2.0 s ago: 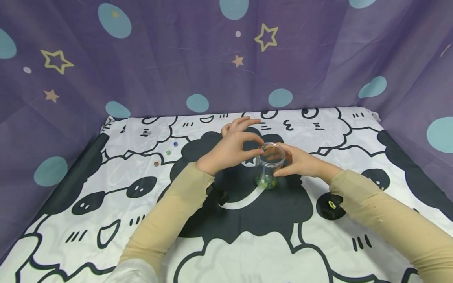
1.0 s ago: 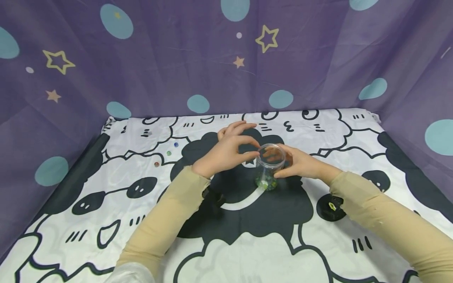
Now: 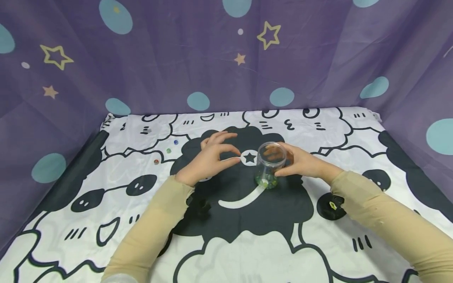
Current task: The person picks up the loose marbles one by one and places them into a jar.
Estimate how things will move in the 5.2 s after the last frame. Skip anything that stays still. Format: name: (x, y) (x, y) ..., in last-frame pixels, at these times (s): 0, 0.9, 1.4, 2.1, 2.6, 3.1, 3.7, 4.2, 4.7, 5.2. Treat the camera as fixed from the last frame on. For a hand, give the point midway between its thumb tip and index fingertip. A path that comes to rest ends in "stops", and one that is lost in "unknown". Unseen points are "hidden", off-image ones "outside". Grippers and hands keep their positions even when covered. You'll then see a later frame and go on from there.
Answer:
left hand: (234, 159) (202, 161) (184, 160) (156, 158) (153, 161) (151, 162) (152, 165) (152, 164) (153, 165) (150, 161)

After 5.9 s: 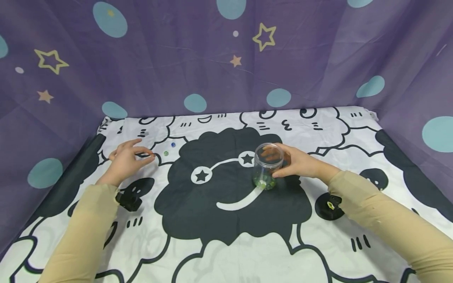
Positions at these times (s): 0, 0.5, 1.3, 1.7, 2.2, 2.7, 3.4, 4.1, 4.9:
red-brown marble: (153, 155) (162, 153) (175, 150) (185, 148) (197, 143) (211, 136) (241, 139) (263, 148) hidden
left hand: (148, 158) (156, 156) (170, 153) (180, 151) (192, 146) (207, 140) (236, 143) (257, 152) (247, 154)

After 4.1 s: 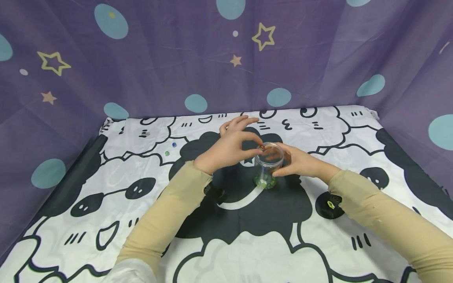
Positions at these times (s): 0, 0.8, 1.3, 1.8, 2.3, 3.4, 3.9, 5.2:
left hand: (257, 151) (247, 153) (236, 158) (220, 163) (209, 166) (174, 161) (166, 159) (161, 154)

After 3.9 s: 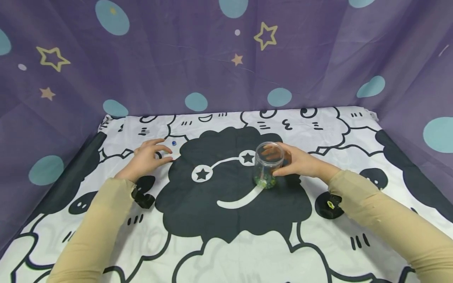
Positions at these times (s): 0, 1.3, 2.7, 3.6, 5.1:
green marble: (167, 152) (167, 152) (166, 150) (169, 146) (193, 147)
left hand: (166, 157) (161, 152) (160, 151) (163, 149) (187, 149)

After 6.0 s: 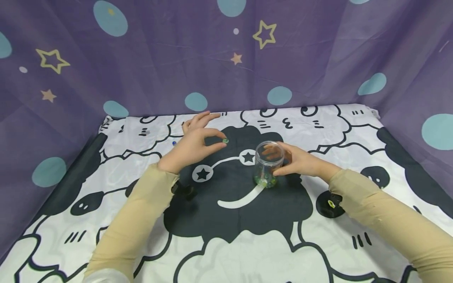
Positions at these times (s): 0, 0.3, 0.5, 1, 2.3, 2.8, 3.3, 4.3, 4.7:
green marble: (226, 141) (242, 140) (254, 142) (268, 146) hidden hidden hidden hidden hidden
left hand: (220, 144) (237, 143) (248, 145) (262, 149) (241, 152) (224, 156) (209, 157) (180, 152) (173, 147)

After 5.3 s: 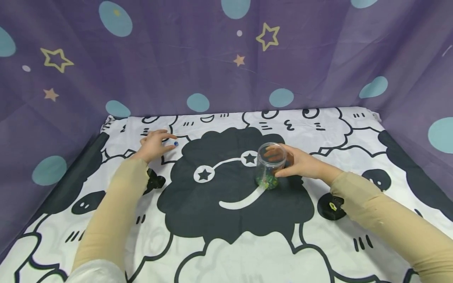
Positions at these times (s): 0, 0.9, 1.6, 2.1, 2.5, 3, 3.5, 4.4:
blue marble: (176, 144) (176, 143) (176, 143) (176, 143) (176, 143) (180, 141) (189, 142) (202, 149)
left hand: (170, 142) (171, 144) (171, 144) (172, 144) (172, 144) (175, 143) (184, 144) (197, 152)

